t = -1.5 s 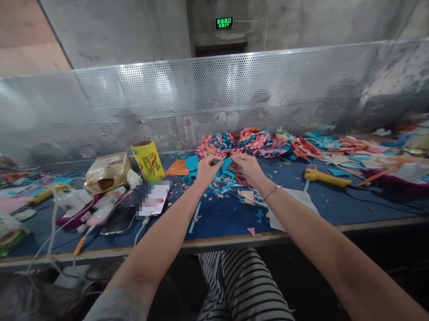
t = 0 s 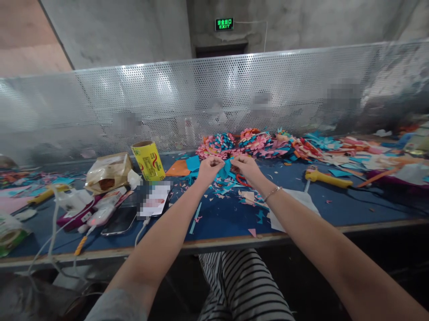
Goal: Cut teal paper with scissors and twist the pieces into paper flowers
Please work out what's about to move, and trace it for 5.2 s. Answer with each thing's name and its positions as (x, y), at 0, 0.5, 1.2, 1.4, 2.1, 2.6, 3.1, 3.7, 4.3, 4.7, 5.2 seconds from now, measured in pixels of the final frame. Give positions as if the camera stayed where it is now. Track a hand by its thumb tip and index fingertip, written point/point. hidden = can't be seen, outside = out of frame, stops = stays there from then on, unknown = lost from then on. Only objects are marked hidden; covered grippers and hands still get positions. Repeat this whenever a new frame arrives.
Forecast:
teal paper piece: (227, 166) (226, 166) (221, 165) (223, 166) (224, 170) (220, 167) (220, 164) (220, 163) (212, 160) (214, 163) (207, 160)
red-handled scissors: (240, 179) hidden hidden hidden hidden hidden hidden hidden (243, 173) (240, 162) (237, 166)
left hand: (225, 163)/(223, 164) (224, 163)/(226, 160) (220, 161)/(221, 159) (222, 163)/(223, 161) (225, 165)/(224, 164) (226, 171)/(222, 164) (222, 164)/(214, 157) (219, 161)/(210, 160) (211, 159)/(208, 158) (214, 165)/(207, 159) (210, 160)/(203, 162)
right hand: (228, 160)/(233, 166) (225, 163)/(233, 168) (222, 174)/(226, 178) (223, 172)/(228, 175) (226, 164)/(232, 168) (225, 164)/(231, 168) (225, 172)/(228, 168) (228, 167)/(229, 170) (242, 177)/(246, 178) (244, 168)/(245, 169) (232, 169)/(236, 163)

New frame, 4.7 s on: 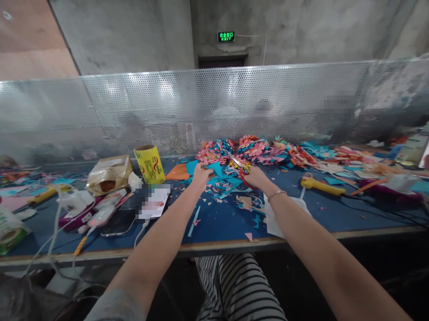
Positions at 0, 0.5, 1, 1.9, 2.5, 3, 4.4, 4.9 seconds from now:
teal paper piece: (214, 169) (208, 165) (209, 161) (216, 159) (215, 158) (216, 159) (217, 161) (221, 164)
red-handled scissors: (240, 169) (237, 171) (239, 176) (239, 178) (239, 178) (239, 178) (239, 178) (234, 175)
left hand: (214, 170)/(208, 164) (211, 165)/(204, 167) (212, 160)/(209, 162) (219, 163)/(215, 163) (218, 163)/(215, 162) (218, 163)/(214, 163) (218, 162)/(215, 166) (221, 165)/(218, 169)
right hand: (243, 174)/(244, 175) (232, 175)/(236, 169) (230, 176)/(236, 176) (229, 179)/(232, 180) (230, 179)/(233, 180) (230, 178)/(236, 181) (229, 179)/(238, 182) (230, 178)/(234, 182)

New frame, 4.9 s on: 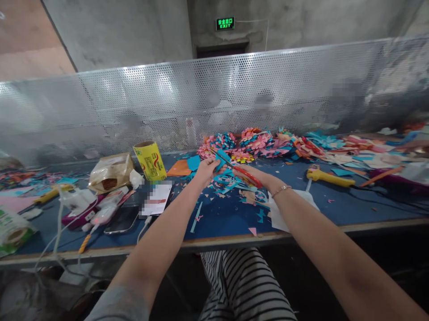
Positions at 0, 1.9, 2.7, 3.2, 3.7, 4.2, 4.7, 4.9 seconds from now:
teal paper piece: (222, 159) (217, 164) (225, 168) (226, 166) stops
left hand: (222, 159)/(219, 163) (217, 162)/(214, 163) (227, 169)/(222, 168) (228, 167)/(224, 166) stops
right hand: (231, 172)/(236, 176) (243, 169)/(248, 165) (228, 169)/(231, 171) (227, 170)/(232, 170) (234, 161)/(233, 163) (228, 163)/(231, 171) (228, 164)/(233, 173) (229, 164)/(239, 173)

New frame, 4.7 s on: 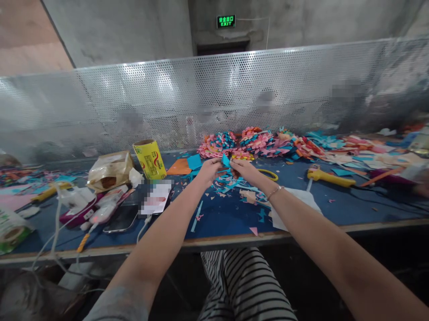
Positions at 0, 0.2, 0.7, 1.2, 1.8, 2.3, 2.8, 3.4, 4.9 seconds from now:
teal paper piece: (226, 161) (226, 163) (226, 163) (225, 164) (228, 165) (229, 165) (230, 167) stops
left hand: (227, 164)/(225, 162) (225, 163)/(224, 162) (225, 161)/(223, 161) (222, 163)/(222, 164) (227, 166)/(226, 162) (227, 167)/(225, 162) (226, 165)/(227, 166) (232, 166)/(228, 168) (233, 169)/(230, 170)
right hand: (228, 163)/(233, 172) (229, 163)/(239, 172) (230, 162)/(238, 173) (229, 162)/(227, 161) (231, 165)/(233, 160) (232, 166)/(231, 159) (235, 162)/(231, 162) stops

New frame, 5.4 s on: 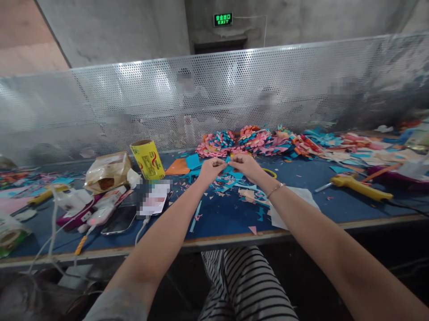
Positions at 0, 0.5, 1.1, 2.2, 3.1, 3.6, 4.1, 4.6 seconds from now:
left hand: (229, 164)/(225, 166) (232, 167)/(226, 167) (232, 167)/(227, 168) (227, 171)/(223, 176) (231, 167)/(227, 173) (232, 167)/(228, 173) (231, 167)/(226, 173) (225, 158)/(224, 164)
right hand: (226, 163)/(230, 163) (228, 163)/(230, 161) (227, 164)/(230, 162) (231, 158)/(236, 158) (226, 164)/(230, 163) (230, 158)/(235, 161) (234, 153)/(236, 159) (229, 165)/(227, 164)

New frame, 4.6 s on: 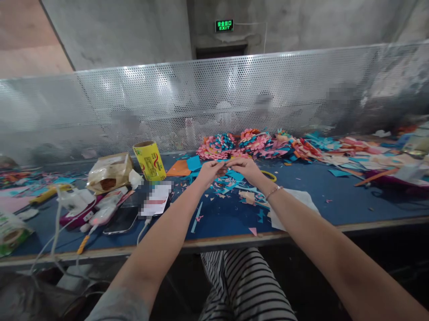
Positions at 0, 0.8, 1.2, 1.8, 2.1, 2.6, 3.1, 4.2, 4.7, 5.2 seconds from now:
teal paper piece: (226, 166) (225, 164) (224, 164) (223, 165) (224, 165) (217, 163) (217, 161) (214, 157) stops
left hand: (226, 160)/(225, 166) (225, 163)/(222, 168) (222, 158)/(219, 166) (216, 155)/(217, 160) (220, 158)/(219, 162) (213, 155)/(211, 160) (218, 156)/(214, 160) (219, 158)/(216, 158) stops

